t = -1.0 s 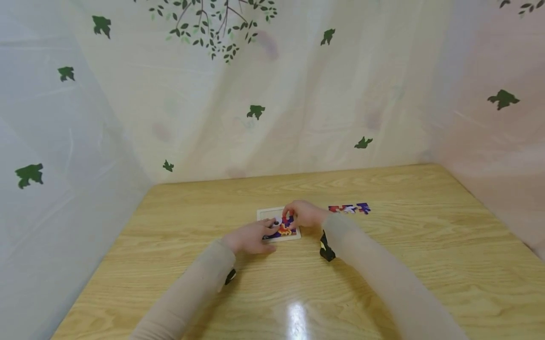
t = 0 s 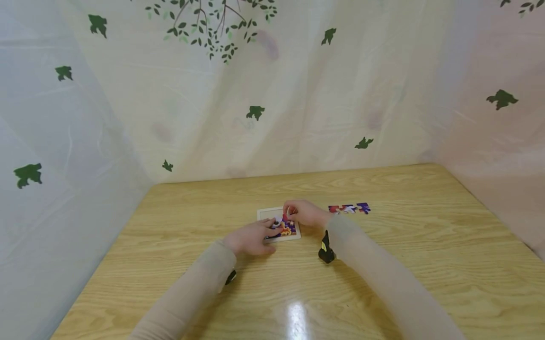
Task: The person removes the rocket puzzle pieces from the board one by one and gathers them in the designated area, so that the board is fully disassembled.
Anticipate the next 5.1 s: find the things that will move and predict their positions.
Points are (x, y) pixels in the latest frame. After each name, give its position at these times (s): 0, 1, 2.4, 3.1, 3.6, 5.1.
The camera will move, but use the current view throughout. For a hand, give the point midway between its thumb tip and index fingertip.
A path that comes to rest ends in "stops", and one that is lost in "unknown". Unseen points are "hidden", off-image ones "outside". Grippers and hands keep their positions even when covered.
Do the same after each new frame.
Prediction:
red and purple puzzle piece: (288, 217) (307, 216) (371, 225) (370, 224) (370, 224) hidden
right hand: (287, 216) (307, 212) (371, 219) (370, 221) (371, 221) (328, 221)

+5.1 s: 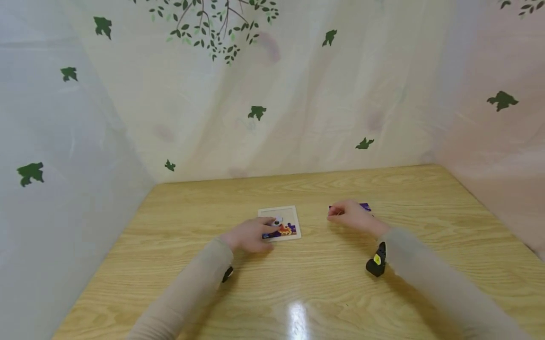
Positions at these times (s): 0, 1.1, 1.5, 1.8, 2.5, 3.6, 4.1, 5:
right hand: (329, 218) (283, 215) (279, 216) (278, 219) (277, 221) (278, 221) (276, 223) (281, 215)

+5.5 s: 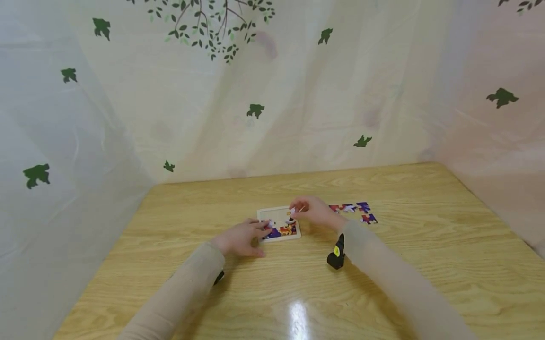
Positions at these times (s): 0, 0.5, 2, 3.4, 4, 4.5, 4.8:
white rocket window puzzle piece: (292, 215) (308, 218) (353, 215) (354, 224) (353, 215) stops
right hand: (291, 213) (305, 214) (351, 215) (351, 221) (343, 212) (324, 212) (309, 214)

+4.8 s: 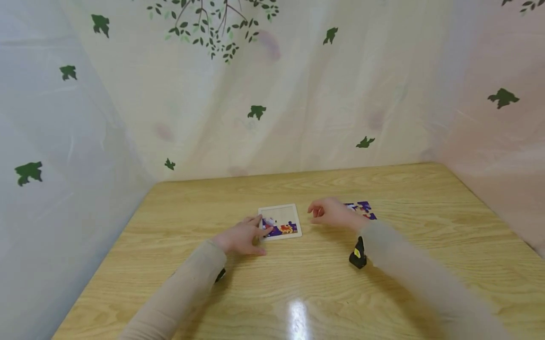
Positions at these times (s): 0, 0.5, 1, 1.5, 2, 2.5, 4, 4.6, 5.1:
right hand: (310, 218) (285, 219) (274, 219) (273, 222) (272, 223) (272, 223) (272, 221) (271, 218) (277, 212)

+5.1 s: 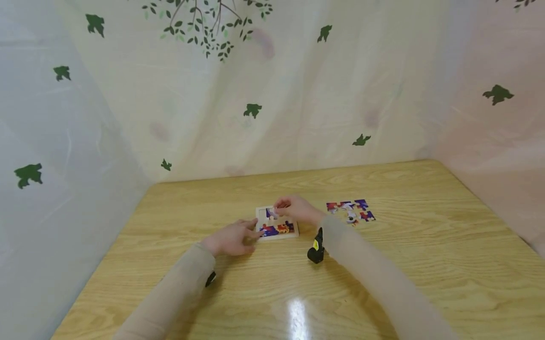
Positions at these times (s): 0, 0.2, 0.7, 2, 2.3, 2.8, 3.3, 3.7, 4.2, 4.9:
purple and white puzzle piece: (271, 213) (279, 212) (302, 207) (338, 218) (336, 217) (336, 217) (335, 218) (335, 218) (335, 220) hidden
right hand: (274, 210) (280, 208) (304, 208) (340, 217) (338, 218) (337, 218) (337, 218) (337, 220) (335, 218) (325, 220)

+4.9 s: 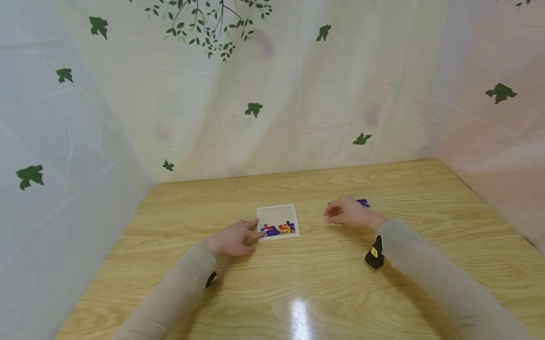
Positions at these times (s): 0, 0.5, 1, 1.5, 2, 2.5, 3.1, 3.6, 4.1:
right hand: (326, 219) (309, 223) (295, 221) (287, 226) stops

